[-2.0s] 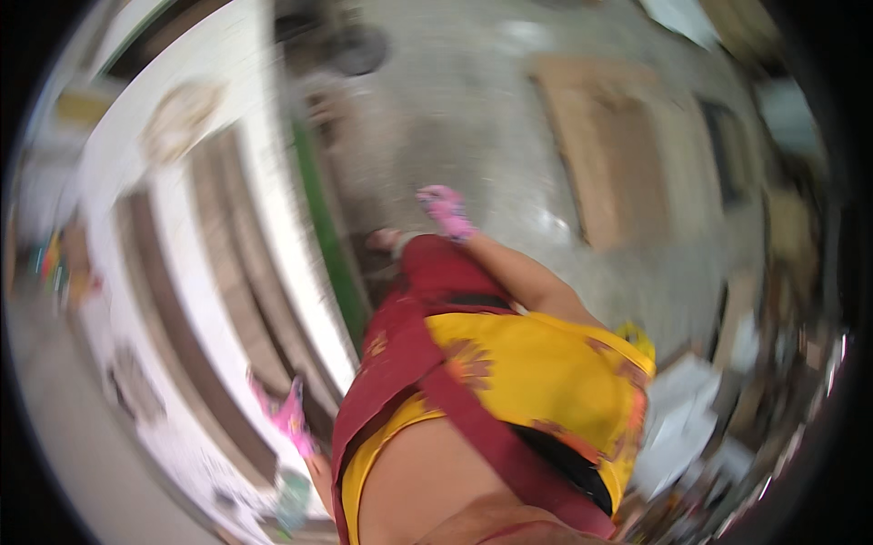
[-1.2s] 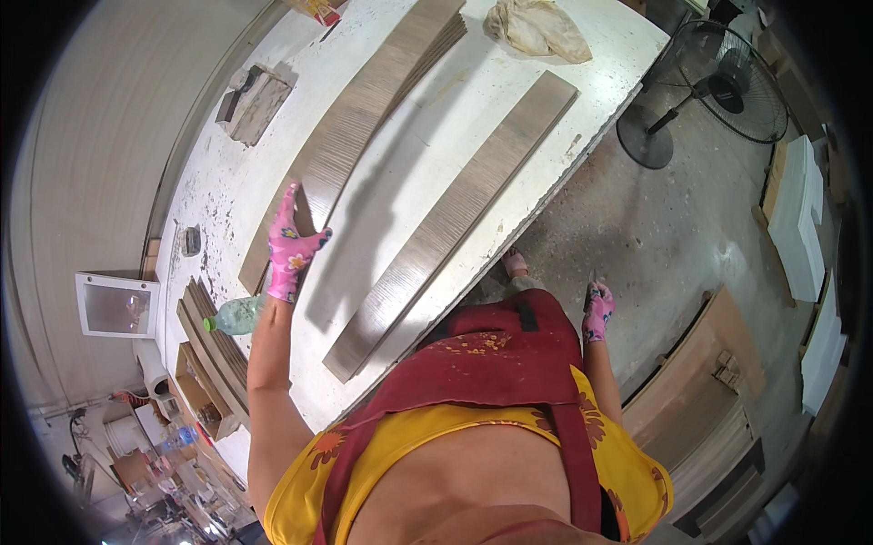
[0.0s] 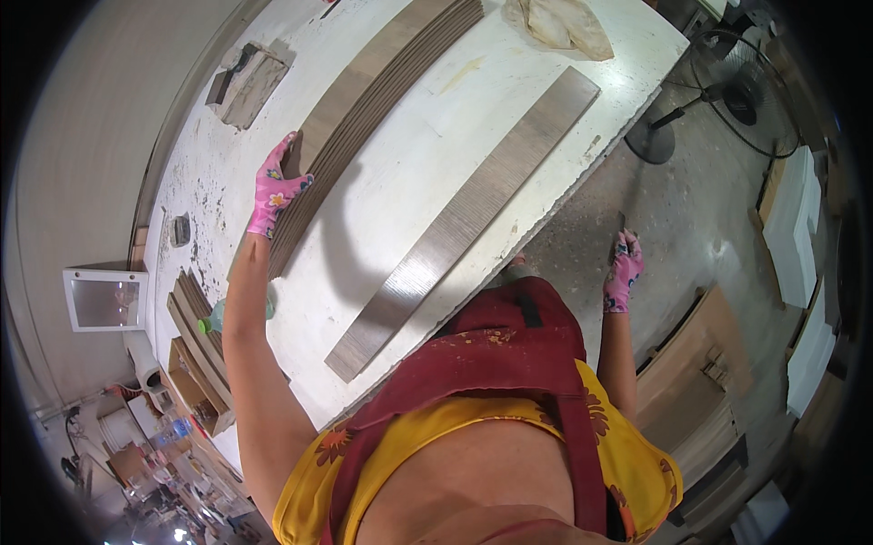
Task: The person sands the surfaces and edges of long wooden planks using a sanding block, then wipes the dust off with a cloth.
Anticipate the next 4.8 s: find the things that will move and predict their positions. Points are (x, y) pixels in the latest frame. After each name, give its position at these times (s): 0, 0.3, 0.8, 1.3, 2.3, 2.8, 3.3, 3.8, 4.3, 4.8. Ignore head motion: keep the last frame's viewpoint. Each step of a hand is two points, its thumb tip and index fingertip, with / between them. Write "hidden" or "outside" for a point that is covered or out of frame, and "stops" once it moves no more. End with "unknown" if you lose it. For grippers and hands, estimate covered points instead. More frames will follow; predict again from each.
long wood-grain plank: (341, 93) (333, 111) stops
long wood-grain plank: (475, 211) (475, 211) (444, 249) (459, 234) (471, 221) stops
narrow metal scraper blade: (622, 228) (605, 225) (416, 278) (480, 200) (580, 82) (383, 325) (344, 358) (356, 341) (371, 320) (389, 296)
left hand: (308, 175)/(291, 134) (325, 230)/(324, 185) (390, 285)/(433, 288) (378, 284)/(390, 282) (408, 308)/(382, 262) (302, 305)/(277, 280) (276, 379)/(263, 363) (298, 393)/(294, 378) (303, 393)/(301, 379) (336, 353)/(310, 325)
right hand: (621, 235)/(621, 229) (607, 229)/(609, 221) (448, 280)/(451, 276) (585, 76)/(588, 73) (586, 89)/(590, 85) (401, 327)/(404, 322) (362, 380)/(360, 374) (358, 335)/(354, 339) (377, 323)/(379, 318) (425, 289)/(426, 283)

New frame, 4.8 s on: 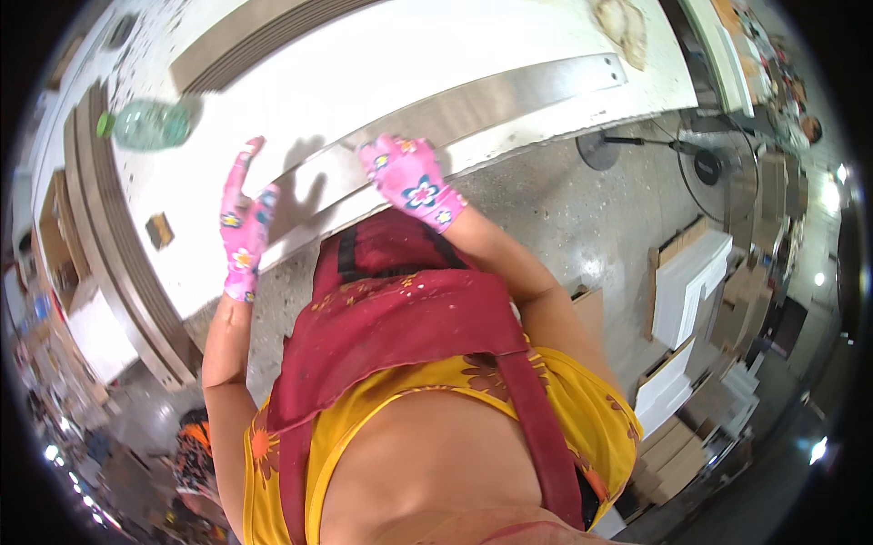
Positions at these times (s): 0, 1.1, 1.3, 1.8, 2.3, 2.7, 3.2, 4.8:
long wood-grain plank: (434, 120) (432, 116) (428, 122) (402, 116) (416, 106) (399, 8) outside outside
narrow metal scraper blade: (349, 147) (624, 108) (604, 137) (608, 136) (558, 127) (558, 134) (557, 141) hidden
left hand: (278, 183)/(256, 139) (395, 159)/(408, 97) (393, 160)/(397, 95) (370, 128)/(362, 125) (392, 154)/(402, 81) (388, 43)/outside outside (241, 244)/(234, 233)
right hand: (396, 153)/(398, 149) (625, 114)/(626, 114) (605, 143)/(607, 140) (610, 140)/(611, 137) (558, 136)/(560, 131) (559, 145)/(561, 139) (557, 149)/(558, 145) (457, 105)/(448, 115)

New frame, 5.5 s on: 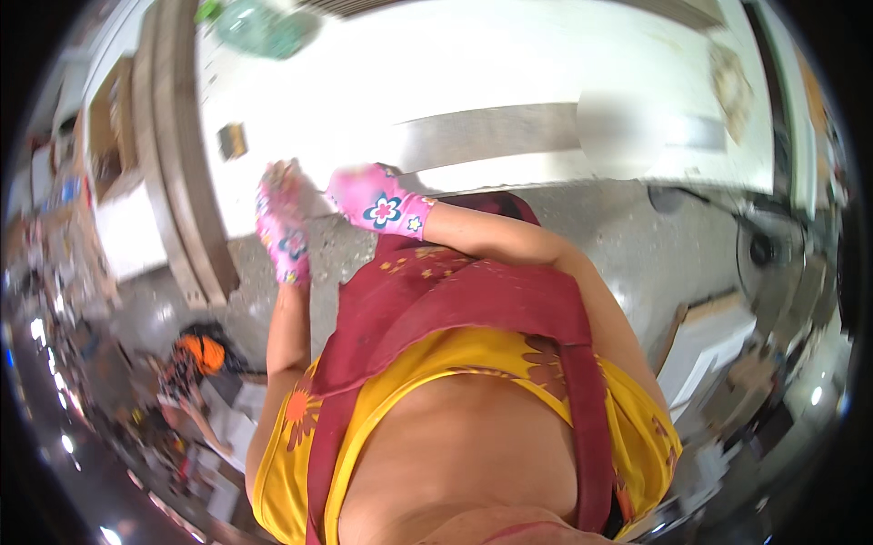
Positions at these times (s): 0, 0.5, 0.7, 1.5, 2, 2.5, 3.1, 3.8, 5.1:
long wood-grain plank: (505, 131) (505, 131) (528, 122) (526, 116) (532, 117) (519, 124) (519, 124) (519, 124) (557, 114)
narrow metal scraper blade: hidden (723, 163) (686, 173) (506, 118) (724, 133) hidden hidden (589, 80) (651, 144)
left hand: (265, 187)/(273, 167) (488, 164)/(495, 100) (503, 162)/(531, 104) (465, 124)/(474, 109) (457, 110)/(471, 90) (457, 93)/(453, 66) (217, 190)/(214, 165) (247, 167)/(244, 137) (467, 129)/(491, 101)
right hand: (348, 193)/(346, 187) (721, 169)/(717, 168) (683, 183)/(683, 182) (533, 147)/(530, 143) (722, 137)/(721, 138) (536, 133)/(535, 129) (391, 150)/(378, 155) (585, 101)/(594, 94) (646, 152)/(646, 152)

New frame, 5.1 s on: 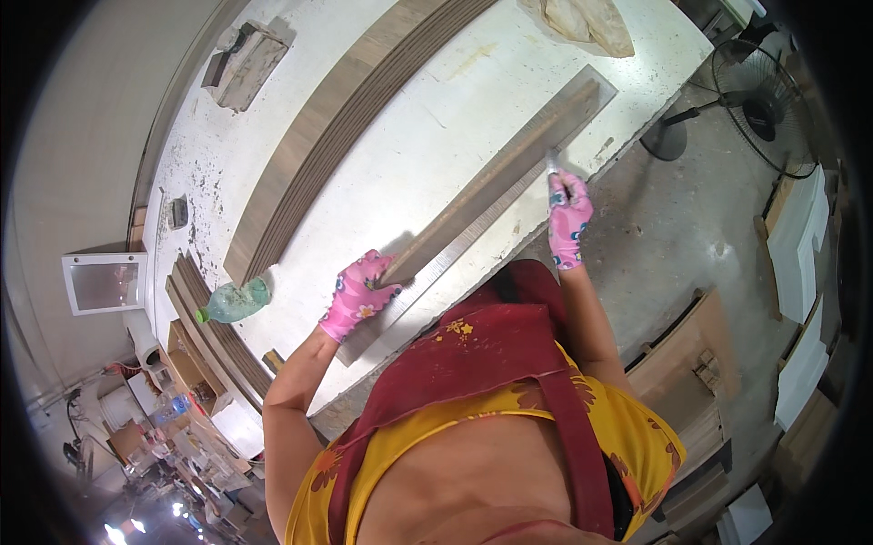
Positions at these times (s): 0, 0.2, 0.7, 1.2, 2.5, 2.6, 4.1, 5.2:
long wood-grain plank: (471, 204) (481, 215) (482, 224) (373, 127) (344, 70) (340, 72) (293, 144) (293, 144)
narrow metal scraper blade: (552, 163) (538, 192) (522, 228) (526, 212) hidden hidden hidden hidden
left hand: (392, 289)/(394, 257) (407, 292)/(423, 262) (424, 299)/(431, 249) (334, 218)/(340, 152) (317, 148)/(292, 104) (315, 149)/(290, 105) (298, 375)/(285, 367) (341, 347)/(322, 332)
right hand: (552, 177)/(555, 174) (538, 187)/(545, 183) (536, 212)/(533, 204) (530, 206)/(534, 217) (467, 205)/(462, 194) (487, 180)/(484, 174) (346, 358)/(349, 353) (421, 283)/(421, 279)

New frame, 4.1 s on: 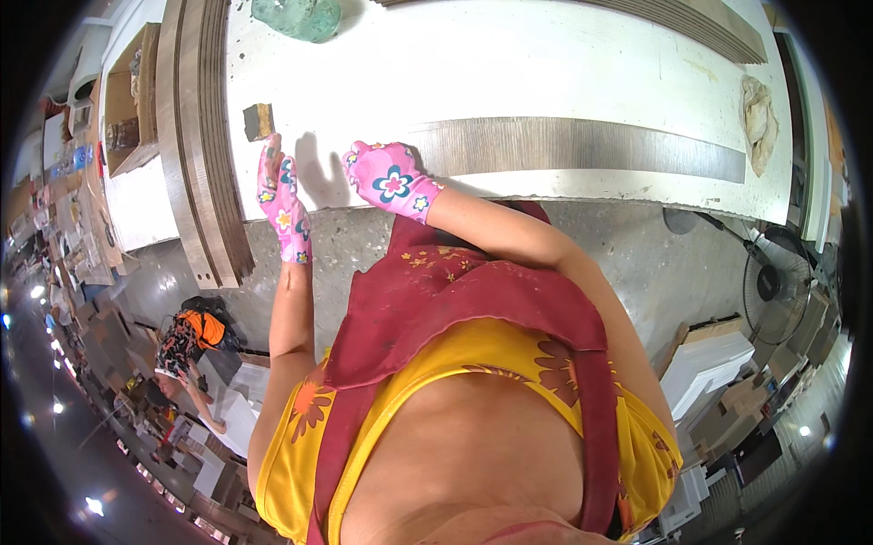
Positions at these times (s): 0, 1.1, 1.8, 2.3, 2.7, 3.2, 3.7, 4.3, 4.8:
narrow metal scraper blade: hidden hidden (683, 180) (575, 125) (513, 109) (494, 71) (467, 69) (464, 73) (461, 76)
small sanding block: (258, 121) (258, 121) (258, 121) (258, 121) (258, 121) (265, 125) (297, 154) (274, 139) (274, 139)
left hand: (289, 158)/(275, 137) (407, 154)/(398, 119) (539, 169)/(561, 123) (339, 126)/(293, 126) (295, 112)/(251, 134) (290, 124)/(265, 129) (317, 160)/(290, 161) (236, 162)/(191, 159) (133, 120)/(107, 136)
right hand: (366, 171)/(371, 167) (530, 155)/(530, 152) (686, 186)/(687, 181) (576, 136)/(580, 131) (519, 119)/(522, 112) (501, 76)/(501, 69) (478, 72)/(474, 62) (251, 81)/(228, 75) (147, 56)/(147, 39)

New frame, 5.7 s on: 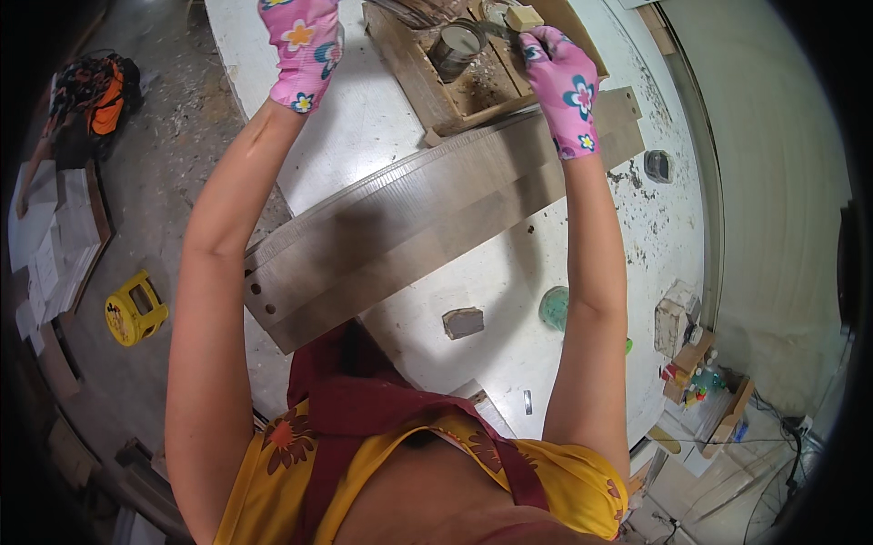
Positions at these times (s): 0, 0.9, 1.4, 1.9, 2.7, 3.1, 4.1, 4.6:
grey metal scraper knife: (498, 31) (510, 42) (573, 231) (517, 408) (488, 382) (486, 383) (481, 382) (490, 384)
right hand: (521, 37)/(524, 36) (540, 51)/(530, 49) (591, 259)/(580, 249) (525, 413)/(522, 408) (501, 389)/(496, 385) (500, 390)/(495, 386) (496, 388)/(493, 384) (504, 391)/(501, 387)

